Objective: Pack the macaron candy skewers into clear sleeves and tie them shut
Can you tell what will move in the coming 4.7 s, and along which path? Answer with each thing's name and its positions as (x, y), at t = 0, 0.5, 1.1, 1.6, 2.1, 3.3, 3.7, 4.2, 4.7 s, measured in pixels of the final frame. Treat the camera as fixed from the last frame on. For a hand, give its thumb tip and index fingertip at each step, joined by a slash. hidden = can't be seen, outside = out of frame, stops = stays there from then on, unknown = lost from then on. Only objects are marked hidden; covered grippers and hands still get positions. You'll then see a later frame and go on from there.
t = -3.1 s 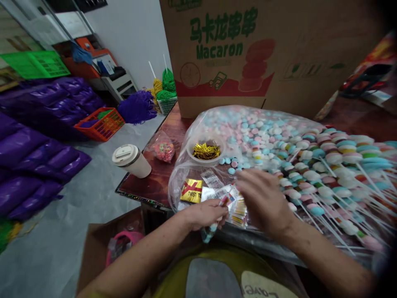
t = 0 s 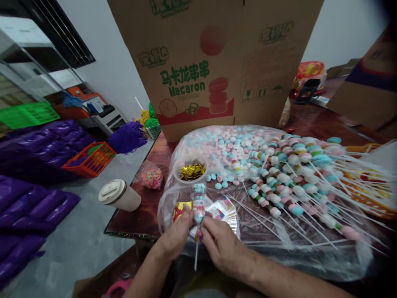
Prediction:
macaron candy skewer in clear sleeve: (198, 207) (207, 193) hidden hidden hidden hidden hidden hidden hidden
clear printed sleeve: hidden hidden hidden hidden (215, 209) (223, 204) (222, 204) (207, 192) (209, 199)
left hand: (179, 201)/(207, 217) (199, 209)/(207, 212) (222, 205)/(218, 203) (220, 199)/(217, 204) (205, 203)/(208, 203) (222, 207)/(216, 212) (221, 209)/(217, 207) (199, 199)/(204, 200) (199, 202)/(203, 202)
right hand: (205, 217)/(208, 225) (201, 215)/(212, 234) unknown

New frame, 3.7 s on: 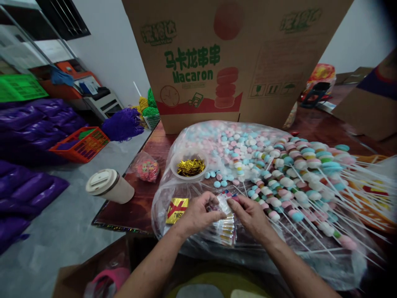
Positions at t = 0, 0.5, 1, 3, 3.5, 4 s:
macaron candy skewer: hidden hidden (251, 201) (281, 213) (274, 221) (266, 232)
clear printed sleeve: (222, 205) (207, 192) (211, 201) (228, 206) (229, 208) (230, 209)
left hand: (221, 211)/(216, 208) (199, 199)/(203, 200) (200, 204)/(204, 204) (215, 212)/(216, 215) (216, 211)/(216, 219) (218, 206)/(215, 215)
right hand: (227, 201)/(231, 212) (246, 180)/(247, 187) (308, 229)/(295, 222) (335, 250)/(326, 237) (347, 258)/(326, 248) (342, 261)/(314, 253)

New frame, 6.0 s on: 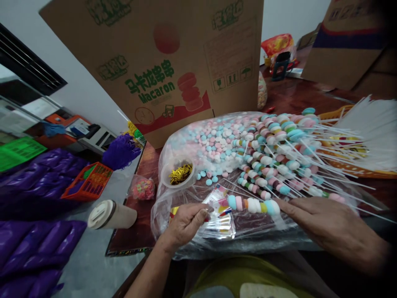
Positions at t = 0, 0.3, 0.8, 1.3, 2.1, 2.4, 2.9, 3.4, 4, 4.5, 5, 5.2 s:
macaron candy skewer: (255, 206) (255, 203) (251, 199) (254, 207) (263, 222) (265, 219) (258, 208) (255, 214) (265, 201) (253, 203) (253, 208) (253, 208)
clear printed sleeve: (216, 208) (218, 207) (213, 203) (217, 209) (222, 218) (221, 214) (217, 204) (219, 211) (219, 201) (216, 202) (215, 207) (219, 206)
left hand: (205, 212)/(208, 223) (210, 211)/(210, 226) (203, 212)/(208, 223) (209, 212)/(211, 215) (213, 219)/(218, 215) (211, 218)/(215, 223) (206, 209)/(212, 216) (213, 213)/(211, 215) (209, 211)/(215, 209) (208, 210)/(213, 210) (209, 211)/(214, 214) (212, 208)/(217, 209)
right hand: (304, 210)/(275, 203) (312, 207)/(279, 198) (295, 211)/(269, 202) (301, 211)/(275, 207) (298, 230)/(277, 225) (303, 227)/(282, 220) (312, 222)/(275, 207) (298, 221)/(273, 220) (300, 219)/(284, 211) (292, 223)/(271, 207) (304, 222)/(273, 210) (310, 216)/(275, 207)

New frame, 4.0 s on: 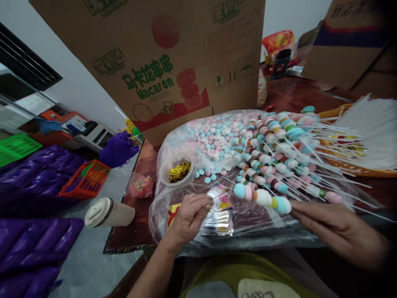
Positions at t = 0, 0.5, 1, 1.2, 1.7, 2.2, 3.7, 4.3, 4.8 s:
macaron candy skewer: (264, 199) (252, 201) (252, 206) (251, 206) (250, 212) (253, 236) (226, 209) (227, 216) (223, 213)
clear printed sleeve: (218, 199) (215, 200) (214, 205) (217, 204) (223, 213) (242, 240) (222, 211) (223, 218) (219, 214)
left hand: (208, 209)/(214, 207) (207, 208)/(212, 208) (207, 209)/(212, 212) (211, 206)/(216, 207) (231, 222)/(231, 218) (260, 250)/(259, 246) (240, 234)/(233, 218) (242, 245)/(231, 231) (233, 237)/(218, 223)
right hand: (298, 217)/(282, 209) (290, 221)/(269, 205) (302, 220)/(272, 208) (308, 214)/(274, 205) unknown

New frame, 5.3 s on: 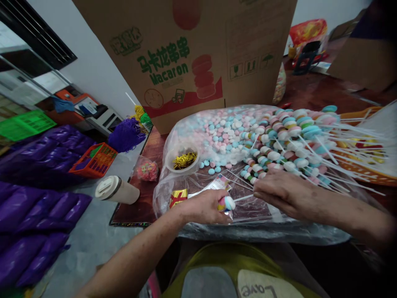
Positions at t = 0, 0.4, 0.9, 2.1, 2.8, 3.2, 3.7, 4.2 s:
macaron candy skewer: (223, 204) (225, 206) (227, 207) (189, 228) (164, 199) (161, 200) (182, 195) (189, 206)
clear printed sleeve: (221, 204) (225, 205) (229, 207) (189, 228) (164, 199) (161, 200) (182, 195) (189, 206)
gold twist tie: hidden hidden hidden hidden hidden (175, 153) (204, 170) (196, 187)
left hand: (229, 221)/(227, 209) (243, 210)/(244, 192) (238, 204)/(234, 211) (203, 207)/(202, 211) (165, 196)/(171, 202) (160, 182)/(167, 185) (182, 176)/(187, 178) (191, 185)/(194, 188)

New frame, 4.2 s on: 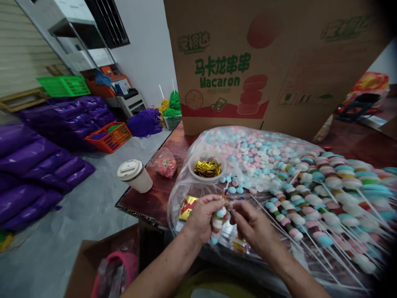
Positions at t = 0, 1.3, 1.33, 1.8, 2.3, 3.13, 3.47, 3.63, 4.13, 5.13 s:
macaron candy skewer: (218, 223) (226, 253) (226, 252) (233, 217) (227, 207) hidden hidden hidden hidden hidden
clear printed sleeve: (218, 223) (226, 253) (226, 252) (233, 217) (227, 207) hidden hidden hidden hidden hidden
clear printed sleeve: hidden hidden hidden hidden hidden hidden hidden (238, 209) (254, 218) (249, 216)
gold twist tie: (227, 204) (233, 222) (233, 221) (226, 237) hidden hidden hidden hidden hidden hidden
left hand: (228, 203)/(227, 205) (237, 224)/(233, 229) (237, 223)/(231, 228) (196, 191)/(221, 197) (222, 211)/(231, 210) (243, 210)/(235, 202) (233, 201)/(229, 206) (232, 205)/(236, 204) (253, 220)/(249, 227) (237, 217)/(238, 227)
right hand: (234, 212)/(232, 211) (232, 225)/(241, 238) (232, 225)/(241, 238) (240, 234)/(240, 243) (229, 227)/(233, 238) unknown

